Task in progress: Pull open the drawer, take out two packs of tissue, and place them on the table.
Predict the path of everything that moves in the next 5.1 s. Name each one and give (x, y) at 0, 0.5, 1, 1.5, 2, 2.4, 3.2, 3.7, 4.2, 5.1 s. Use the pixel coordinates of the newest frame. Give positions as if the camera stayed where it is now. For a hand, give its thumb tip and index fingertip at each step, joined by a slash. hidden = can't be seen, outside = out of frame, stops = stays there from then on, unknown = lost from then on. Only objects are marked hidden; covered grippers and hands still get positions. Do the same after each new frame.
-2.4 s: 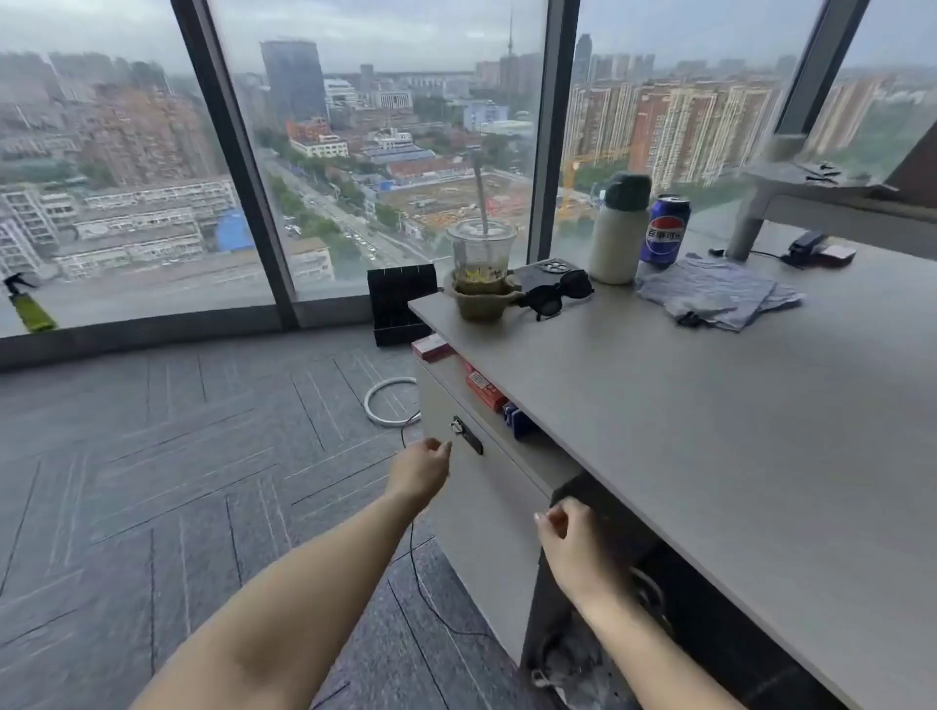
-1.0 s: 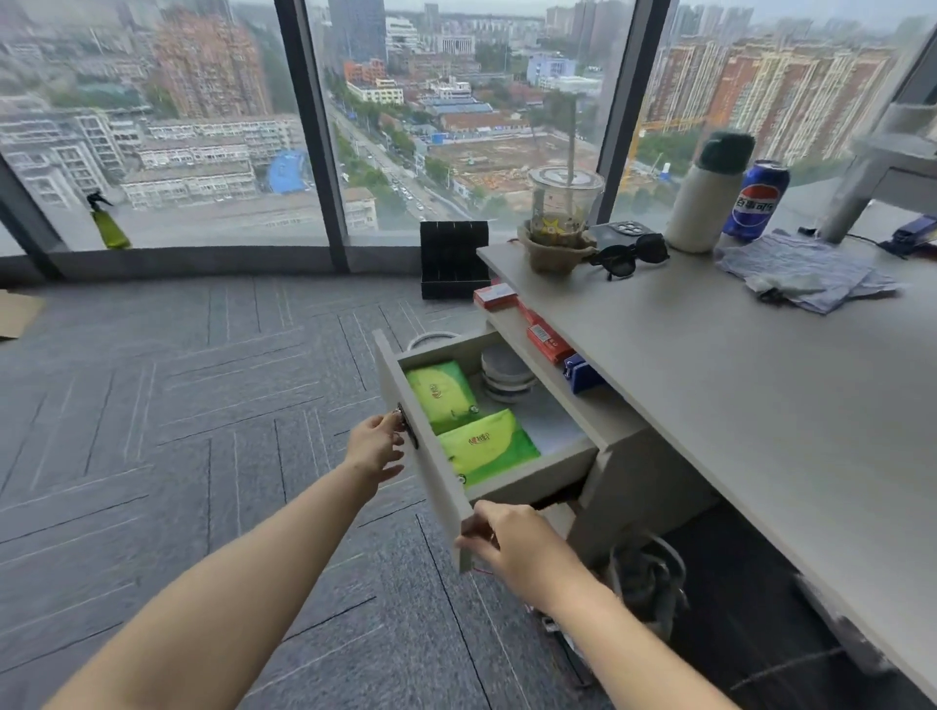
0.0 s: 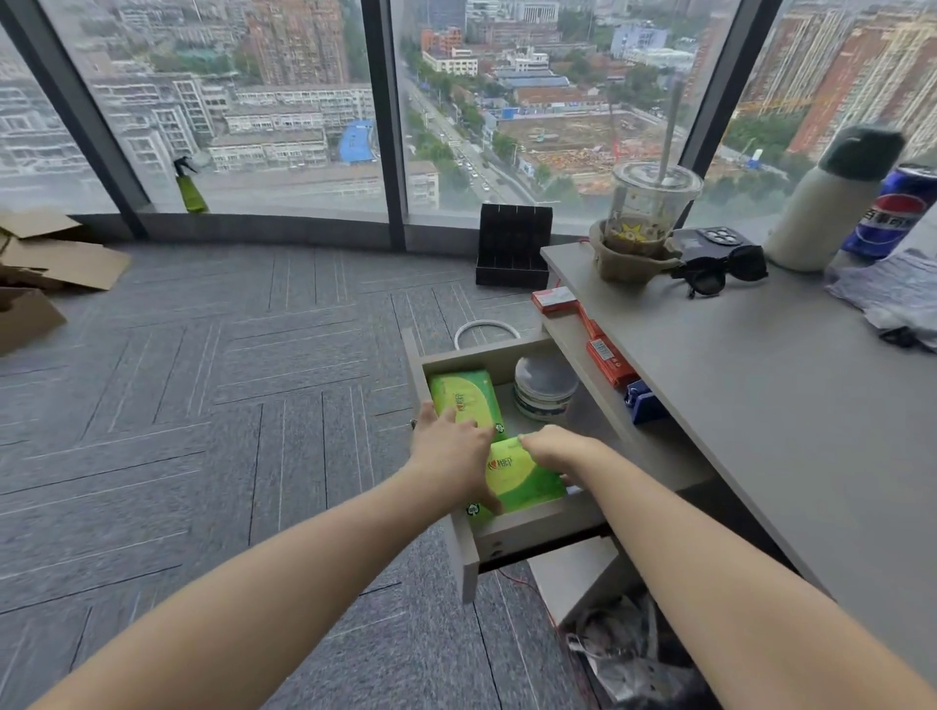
green tissue pack: (509, 476) (507, 474) (520, 401) (883, 394) outside outside stops
green tissue pack: (466, 401) (466, 401) (466, 401) (466, 401) (466, 401) (466, 401) (461, 408) (473, 414) (501, 396) outside
left hand: (505, 507)/(490, 431) (504, 515)/(489, 436) (529, 460)/(507, 357) (855, 456)/(886, 309) outside (704, 379)/(712, 334) (442, 404)/(472, 367) (448, 413)/(487, 369) (474, 401)/(508, 339) outside
right hand: (521, 435)/(531, 447) (510, 446)/(552, 418) (531, 373)/(553, 348) outside outside (834, 403)/(835, 350) (449, 446)/(490, 409) (460, 450)/(505, 396) (494, 432)/(532, 377) outside

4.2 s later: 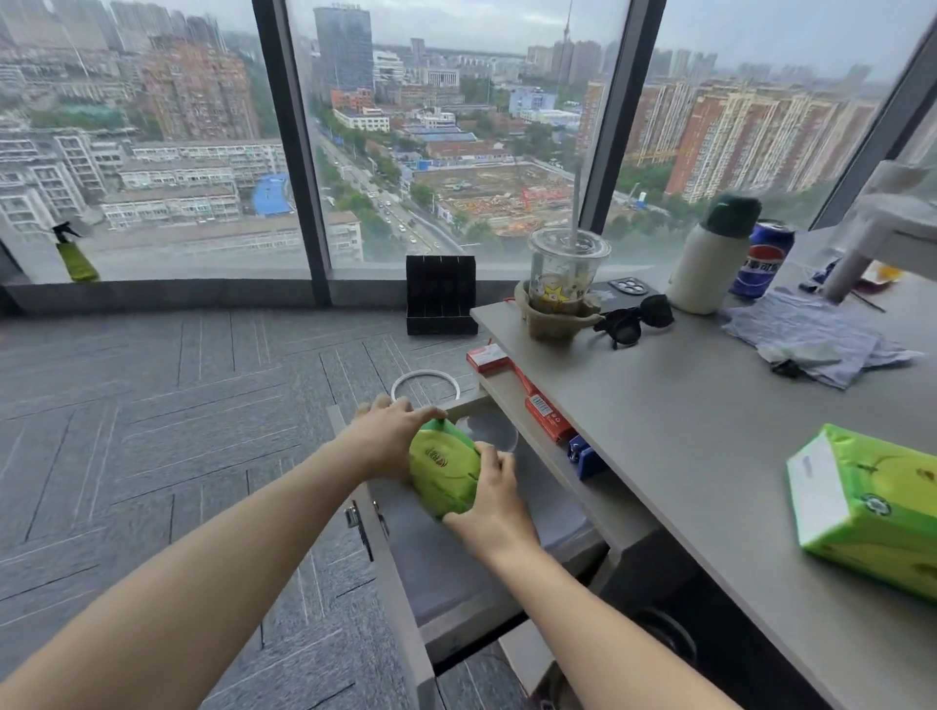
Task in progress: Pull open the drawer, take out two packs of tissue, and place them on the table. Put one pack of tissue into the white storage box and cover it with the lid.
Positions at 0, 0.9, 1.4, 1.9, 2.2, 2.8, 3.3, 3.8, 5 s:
grey desk drawer: (461, 549) (461, 549) (461, 549) (461, 549) (461, 549) (490, 539) (531, 502) (540, 485) (540, 485)
green tissue pack: (445, 468) outside outside outside outside outside outside outside outside
left hand: (418, 477)/(446, 407) (918, 693)/(933, 505) outside/(893, 550) (499, 528)/(477, 467) (366, 610)/(345, 558) (443, 580)/(427, 528) (549, 592)/(564, 526) (561, 582)/(591, 528) outside/(914, 541)
right hand: (441, 511)/(474, 445) outside outside (603, 624)/(595, 562) (403, 707)/(429, 651) (478, 666)/(489, 658) (584, 647)/(587, 594) (590, 646)/(593, 585) outside

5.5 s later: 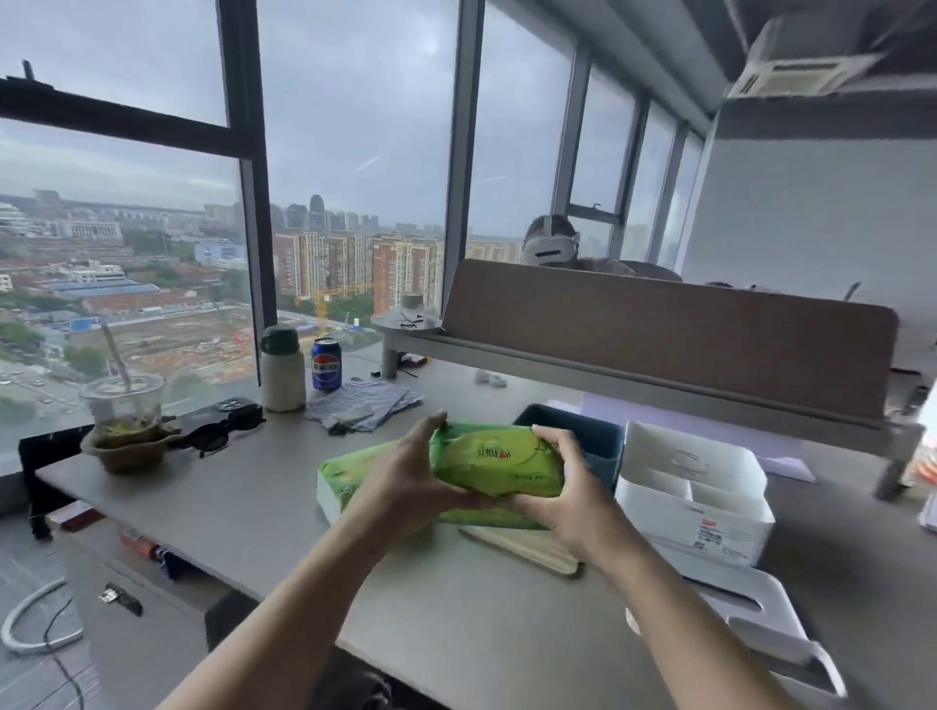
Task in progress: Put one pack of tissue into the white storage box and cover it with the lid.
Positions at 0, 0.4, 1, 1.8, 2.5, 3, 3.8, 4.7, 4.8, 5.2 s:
green tissue pack: (496, 466) (685, 407) (694, 443) (689, 451) stops
white slotted lid: (739, 615) (739, 615) (739, 615) (739, 615) (729, 602) (731, 498) (734, 437) (684, 466) stops
left hand: (500, 500)/(457, 404) (686, 442)/(645, 364) (685, 464)/(666, 410) (680, 505)/(688, 466) (660, 613)/(671, 579) (695, 516)/(655, 500) (682, 437)/(682, 433) (667, 452)/(640, 405) (664, 453)/(637, 407) (655, 458)/(636, 418)
right hand: (501, 498)/(532, 429) (689, 441)/(720, 386) (700, 464)/(720, 427) (738, 519)/(725, 488) (702, 633)/(679, 578) (759, 453)/(765, 428) (817, 432)/(833, 414) (745, 478)/(761, 481) (743, 480)/(762, 478) (751, 477)/(746, 469)

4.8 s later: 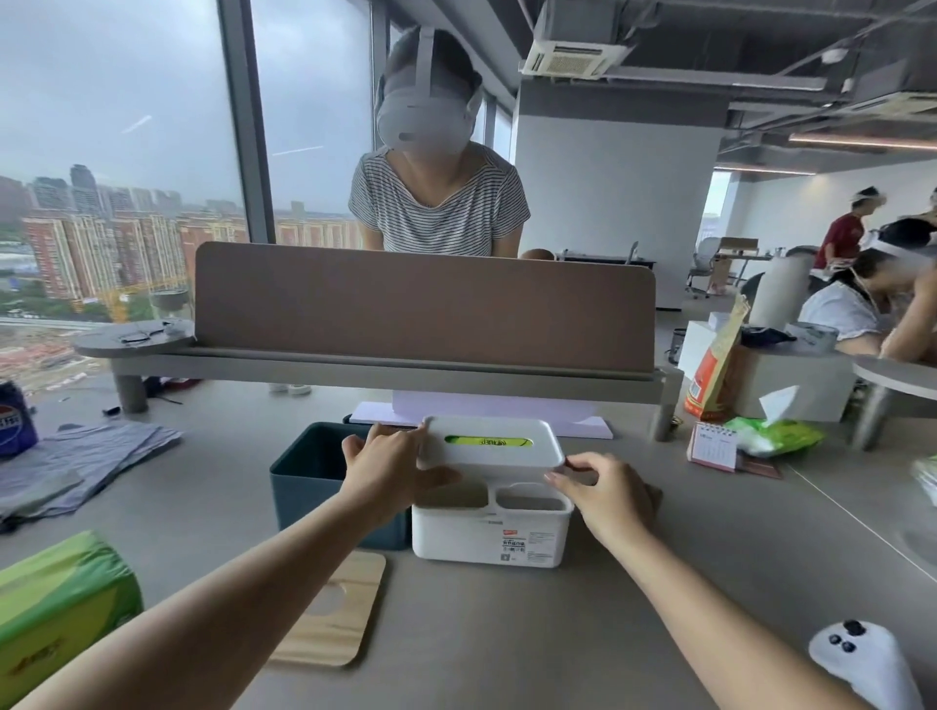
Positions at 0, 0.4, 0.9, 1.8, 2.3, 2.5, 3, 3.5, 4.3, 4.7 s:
left hand: (463, 460)/(434, 407) (456, 466)/(438, 418) (458, 477)/(437, 425) (467, 511)/(469, 444) (471, 507)/(469, 448) (472, 508)/(467, 449) (469, 512)/(467, 451) (473, 515)/(473, 453) (461, 462)/(445, 413) (368, 454)/(355, 418)
right hand: (545, 471)/(563, 462) (552, 466)/(547, 456) (551, 471)/(549, 459) (535, 519)/(537, 448) (534, 519)/(534, 459) (537, 520)/(539, 465) (532, 503)/(526, 455) (545, 494)/(533, 450) (525, 457)/(525, 426) (397, 454)/(382, 441)

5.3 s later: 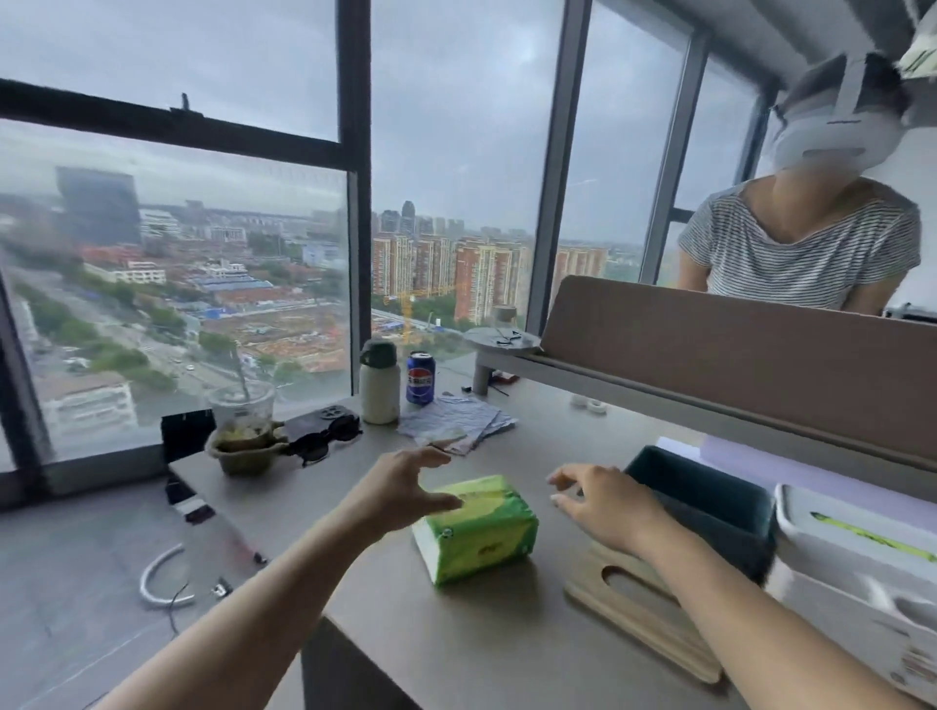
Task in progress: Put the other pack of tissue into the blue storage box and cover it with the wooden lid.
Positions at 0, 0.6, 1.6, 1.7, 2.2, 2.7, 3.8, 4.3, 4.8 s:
green tissue pack: (476, 527) (483, 519) (696, 475) (692, 482) (685, 499) (692, 493) stops
wooden slotted lid: (647, 603) (647, 603) (647, 603) (647, 603) (647, 603) (647, 603) (647, 566) (697, 482) (685, 488)
left hand: (466, 504)/(453, 457) (460, 550)/(445, 472) (667, 478)/(672, 430) (663, 481)/(669, 439) (661, 469)/(649, 479) (617, 545)/(604, 510) (607, 597)/(619, 487) (660, 498)/(660, 416) (658, 493)/(653, 432)
right hand: (553, 493)/(548, 480) (500, 548)/(503, 463) (716, 486)/(759, 450) (718, 489)/(753, 462) (727, 493)/(736, 534) (696, 598)/(716, 562) (692, 657)/(708, 529) (747, 528)/(757, 438) (731, 517)/(742, 454)

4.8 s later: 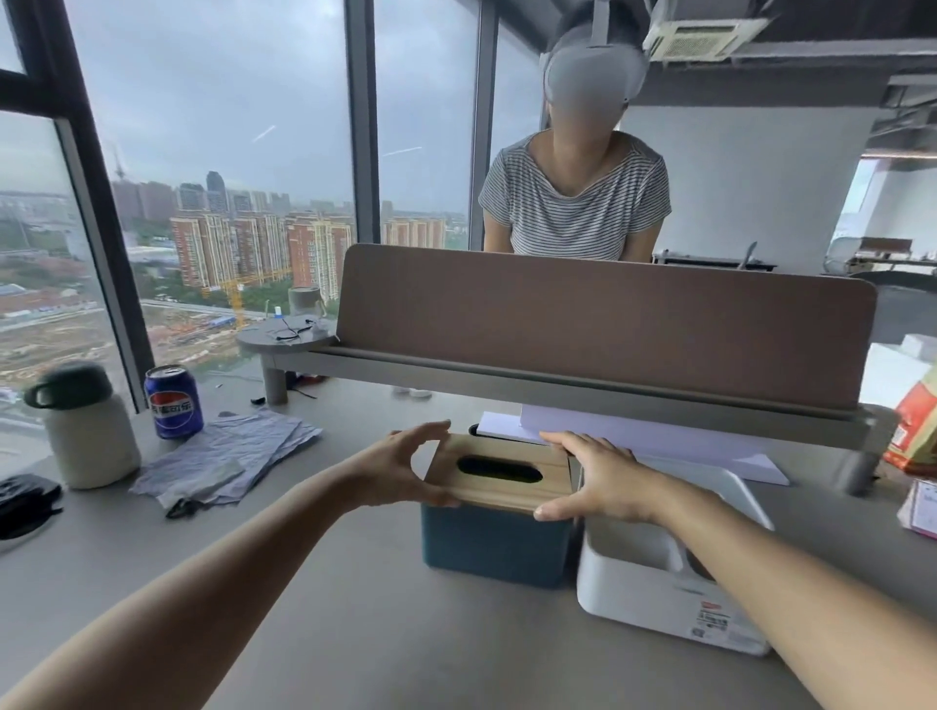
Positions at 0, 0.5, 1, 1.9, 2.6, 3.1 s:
left hand: (457, 504)/(453, 423) (460, 514)/(456, 432) (457, 524)/(463, 429) (460, 497)/(462, 430) (474, 466)/(468, 438) (482, 447)/(483, 438)
right hand: (534, 512)/(542, 430) (537, 514)/(544, 431) (551, 531)/(544, 430) (542, 535)/(540, 439) (521, 501)/(532, 442) (531, 530)/(536, 444)

